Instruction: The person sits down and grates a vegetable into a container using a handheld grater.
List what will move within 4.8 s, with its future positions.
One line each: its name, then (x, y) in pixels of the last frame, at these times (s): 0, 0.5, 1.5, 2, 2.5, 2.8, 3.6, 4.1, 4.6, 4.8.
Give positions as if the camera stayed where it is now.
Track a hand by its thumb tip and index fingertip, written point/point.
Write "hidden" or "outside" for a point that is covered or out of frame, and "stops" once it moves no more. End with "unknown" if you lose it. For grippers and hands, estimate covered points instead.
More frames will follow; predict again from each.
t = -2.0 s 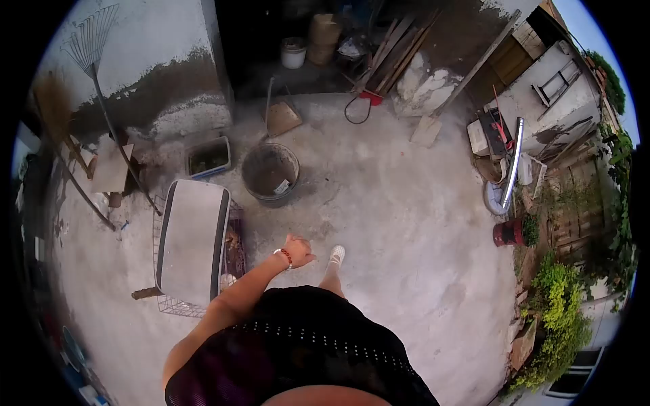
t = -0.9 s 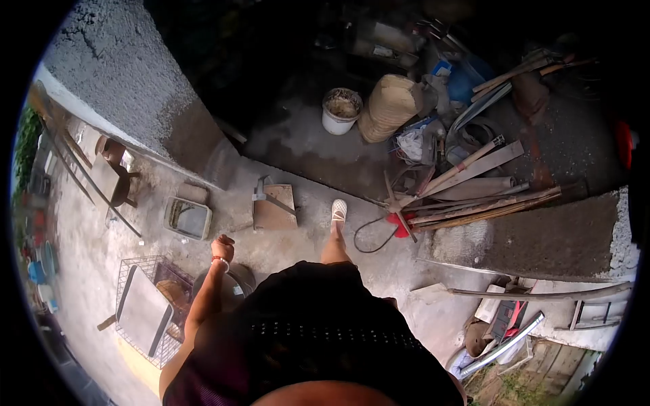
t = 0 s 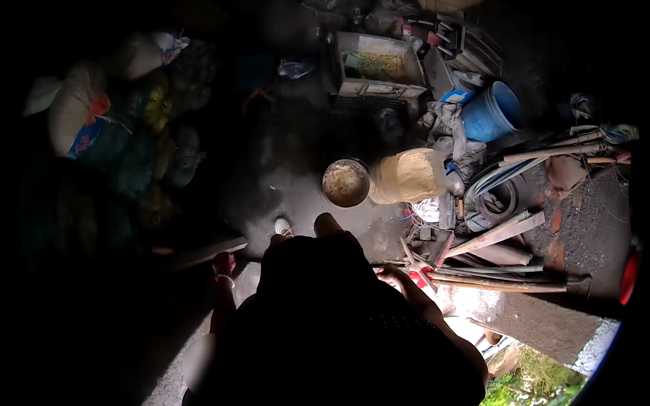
light green handheld grater: (357, 61) (357, 61) (357, 61) (357, 61) (368, 68) (370, 59) (372, 53) stops
cut green gourd: (352, 73) (352, 73) (352, 73) (360, 72) (371, 69) (384, 61) (379, 67) (377, 61) (377, 63) (383, 67)
left hand: (228, 252)/(230, 253) (221, 178)/(219, 181) (350, 40)/(353, 38) (347, 59)/(360, 57) (347, 60)/(361, 58) (361, 55)/(360, 63) (368, 51)/(371, 57) (364, 52)/(369, 59) (364, 52)/(367, 58) (357, 48)/(356, 51)
right hand: (373, 272)/(376, 274) (352, 104)/(351, 107) (347, 69)/(344, 69) (351, 66)/(363, 74) (376, 68)/(373, 73) (393, 62)/(388, 64) (375, 61)/(381, 69) (372, 57)/(379, 63) (374, 58)/(380, 64) (381, 59)/(389, 69)

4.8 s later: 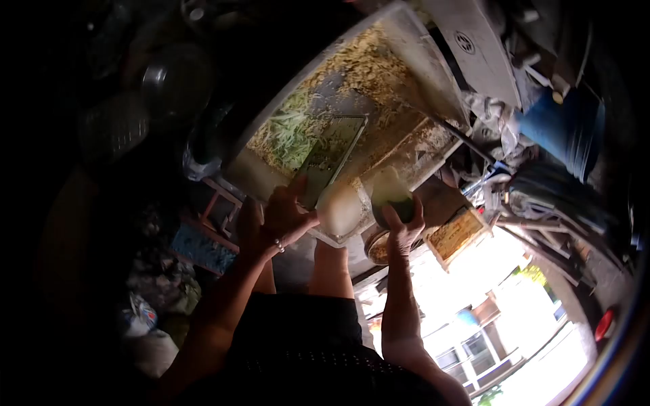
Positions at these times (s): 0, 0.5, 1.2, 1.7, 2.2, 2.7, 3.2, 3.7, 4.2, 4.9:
light green handheld grater: (327, 160) (339, 106) (359, 252) (340, 289) (315, 253) (311, 245) (301, 250) (290, 247) (297, 253) (300, 254)
cut green gourd: (392, 199) (416, 224) (352, 331) (322, 328) (310, 296) (305, 288) (293, 302) (295, 281) (319, 266) (310, 272)
gray rectangular plastic tub: (350, 124) (339, 137) (320, 267) (311, 282) (301, 252) (300, 243) stops
left hand: (315, 211)/(305, 182) (292, 149)/(302, 123) (324, 299)/(346, 272) (324, 303)/(345, 297) (304, 261)/(323, 260) (295, 254)/(313, 251) (301, 268)/(293, 260) (297, 254)/(290, 258) (301, 257)/(294, 261) (302, 257)/(295, 261)
right hand: (386, 204)/(405, 191) (377, 196)/(397, 182) (325, 317)/(332, 310) (307, 315)/(307, 313) (301, 284)/(298, 282) (296, 273)/(294, 276) (293, 284)/(291, 281) (292, 262)/(294, 263) (307, 253)/(309, 256) (299, 263)/(303, 264)

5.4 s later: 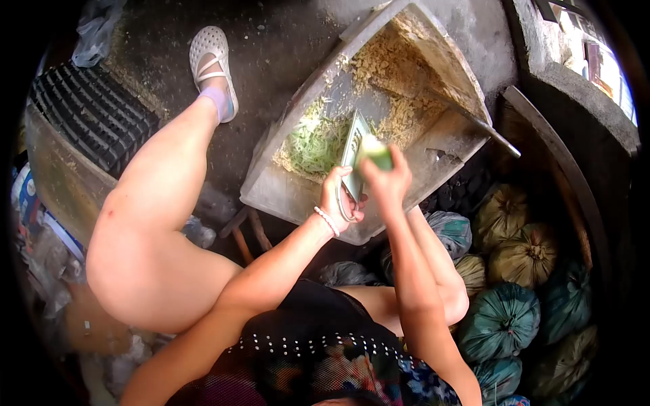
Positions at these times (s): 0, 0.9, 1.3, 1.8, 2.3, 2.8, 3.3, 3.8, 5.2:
light green handheld grater: (353, 157) (349, 161) (351, 161) (351, 160) (351, 158) (352, 153) (345, 152) (344, 146) (344, 146)
cut green gourd: (374, 154) (373, 138) (374, 139) (373, 122) (374, 144) (368, 178) (377, 161) (357, 190) (369, 142)
left hand: (344, 164)/(363, 173) (339, 164)/(359, 177) (344, 166)/(360, 180) (340, 165)/(358, 178) (336, 163)/(357, 173) (337, 164)/(355, 173) (328, 159)/(347, 170) (328, 160)/(344, 166) (332, 157)/(352, 167)
right hand: (367, 159)/(386, 147) (364, 143)/(385, 134) (364, 142)/(384, 133) (362, 124)/(383, 117) (366, 144)/(387, 134) (360, 174)/(380, 155) (400, 146)/(383, 146) (352, 192)/(377, 170) (369, 135)/(386, 133)

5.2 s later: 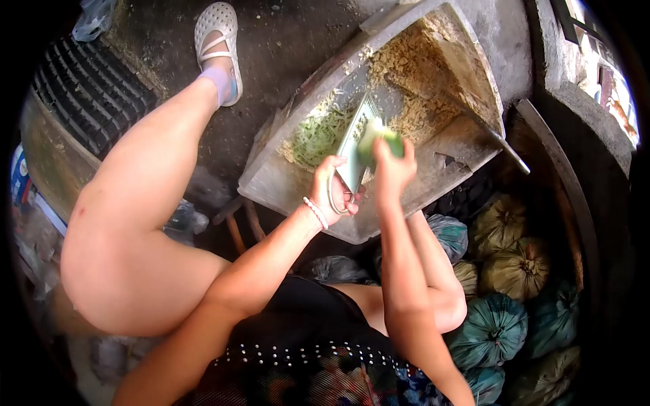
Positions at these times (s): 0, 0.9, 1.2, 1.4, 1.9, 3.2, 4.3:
cut green gourd: (381, 141) (390, 110) (373, 172) (391, 116) (385, 156) (367, 170) (376, 133)
right hand: (382, 135)/(399, 133) (381, 113)/(404, 111) (371, 154)/(388, 148) (385, 117)/(403, 118) (381, 149)/(397, 146) (376, 171)/(380, 151) (363, 138)/(391, 120)

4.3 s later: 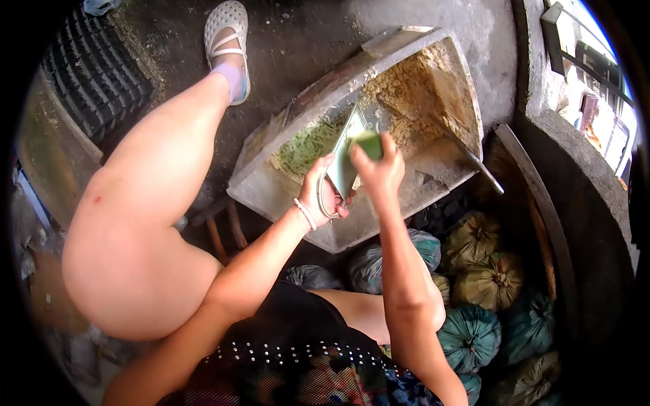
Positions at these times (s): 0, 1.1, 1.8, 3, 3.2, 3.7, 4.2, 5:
light green handheld grater: (346, 152) (350, 162) (356, 147) (357, 160) (353, 167) (356, 169) (359, 159) (359, 160)
cut green gourd: (367, 148) (376, 135) (358, 178) (388, 165) (374, 182) (359, 204) (366, 189) (366, 189)
left hand: (330, 156)/(352, 168) (337, 162)/(354, 179) (339, 159)/(354, 176) (341, 161)/(359, 178) (341, 168)/(356, 185) (343, 176)/(359, 188) (345, 175)/(357, 187) (347, 171)/(359, 185)
right hand: (355, 151)/(381, 137) (366, 136)/(389, 132) (353, 167)/(380, 157) (408, 158)/(392, 152) (399, 176)/(381, 166) (347, 207)/(375, 189) (357, 181)/(383, 171) (355, 181)/(381, 170)

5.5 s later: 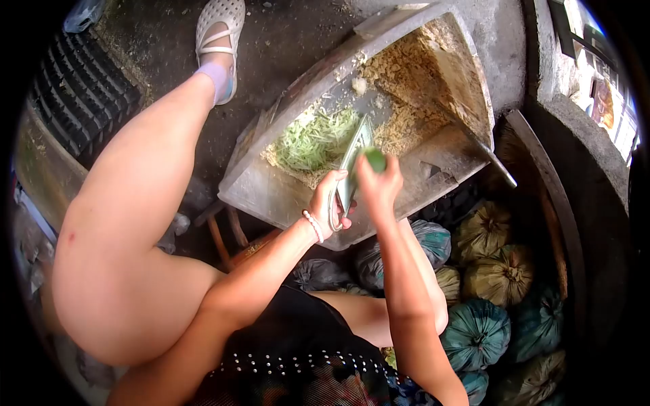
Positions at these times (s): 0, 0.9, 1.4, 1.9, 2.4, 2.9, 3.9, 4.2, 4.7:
light green handheld grater: (351, 162) (353, 167) (353, 164) (359, 176) (347, 175) (351, 163) (355, 149) stops
cut green gourd: (372, 161) (378, 125) (379, 146) (416, 166) (394, 198) (367, 187) (373, 176) (378, 161) (371, 182)
left hand: (341, 169)/(356, 184) (343, 171)/(356, 186) (342, 167)/(356, 182) (363, 191)/(355, 204) (337, 173)/(350, 186) (335, 169)/(355, 181) (346, 161)/(357, 178) stops
right hand: (362, 154)/(382, 154) (374, 122)/(385, 131) (374, 140)/(385, 146) (425, 153)/(432, 160) (431, 201)/(402, 178) (368, 189)/(381, 178) (374, 159)/(389, 157) (376, 154)/(392, 151) (372, 164)/(386, 160)

